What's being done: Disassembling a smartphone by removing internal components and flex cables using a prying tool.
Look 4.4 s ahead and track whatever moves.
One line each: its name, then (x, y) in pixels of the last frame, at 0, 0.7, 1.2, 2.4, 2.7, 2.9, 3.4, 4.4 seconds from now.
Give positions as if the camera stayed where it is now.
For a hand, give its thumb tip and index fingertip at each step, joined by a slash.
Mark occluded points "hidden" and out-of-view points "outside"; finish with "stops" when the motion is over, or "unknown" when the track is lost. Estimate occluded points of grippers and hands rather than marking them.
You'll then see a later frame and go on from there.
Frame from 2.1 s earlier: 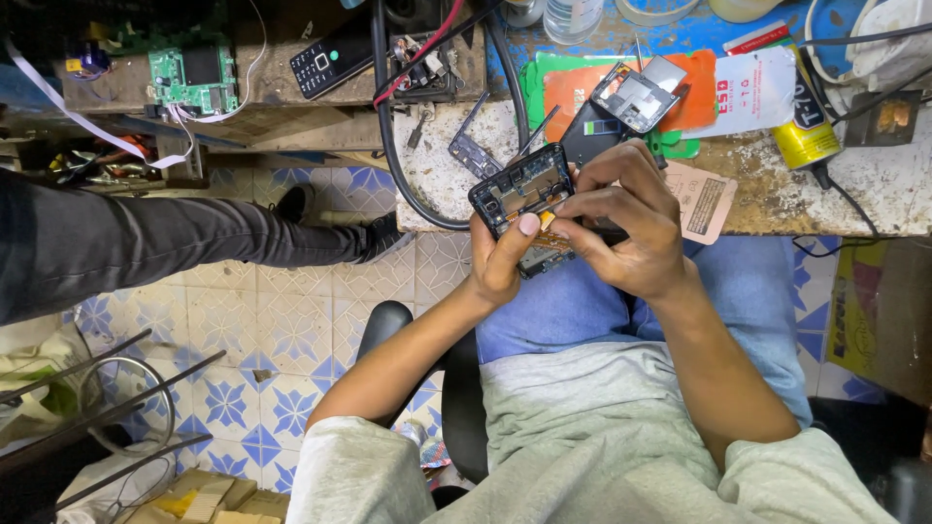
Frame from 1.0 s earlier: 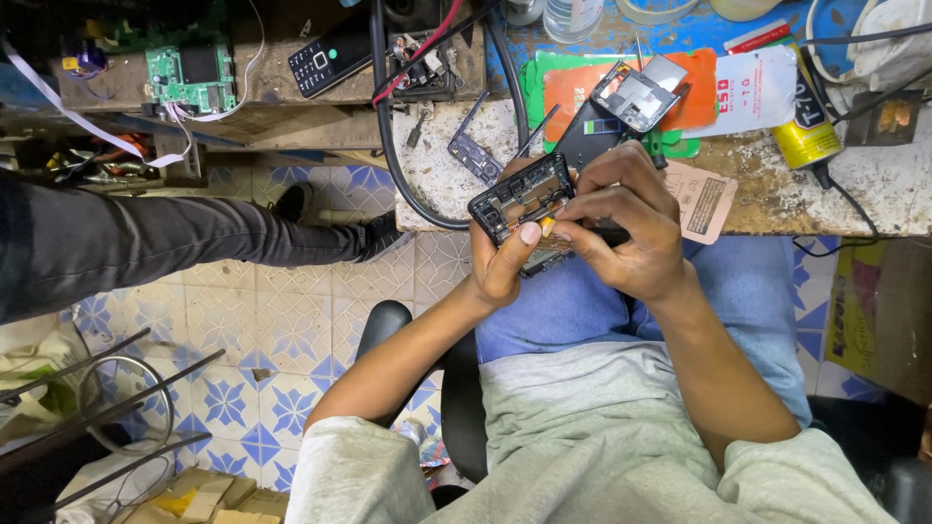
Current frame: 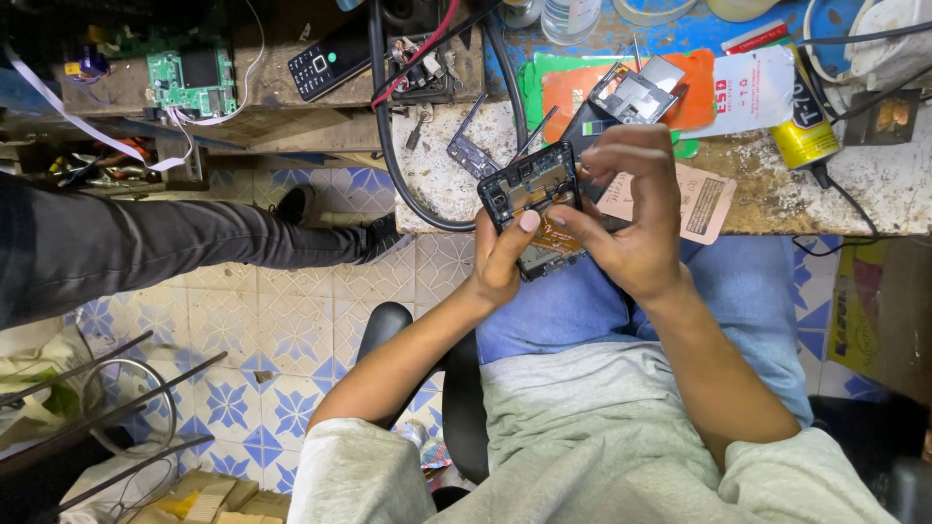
opened smartphone with orange flex cables: (536, 208) (547, 210) (552, 215) (494, 172) (477, 164) (475, 170) (474, 176) (499, 175)
left hand: (522, 220)/(549, 200) (516, 200)/(574, 179) (519, 201)/(575, 170) (471, 129)/(534, 124) (454, 137)/(489, 99) (442, 137)/(500, 118) (446, 139)/(497, 129) (465, 138)/(534, 117)
right hand: (549, 205)/(583, 154) (549, 198)/(555, 135) (554, 197)/(563, 163) (553, 187)/(556, 137) (533, 204)/(529, 199) (524, 210)/(529, 206) (523, 216)/(529, 213) (537, 185)/(535, 183)

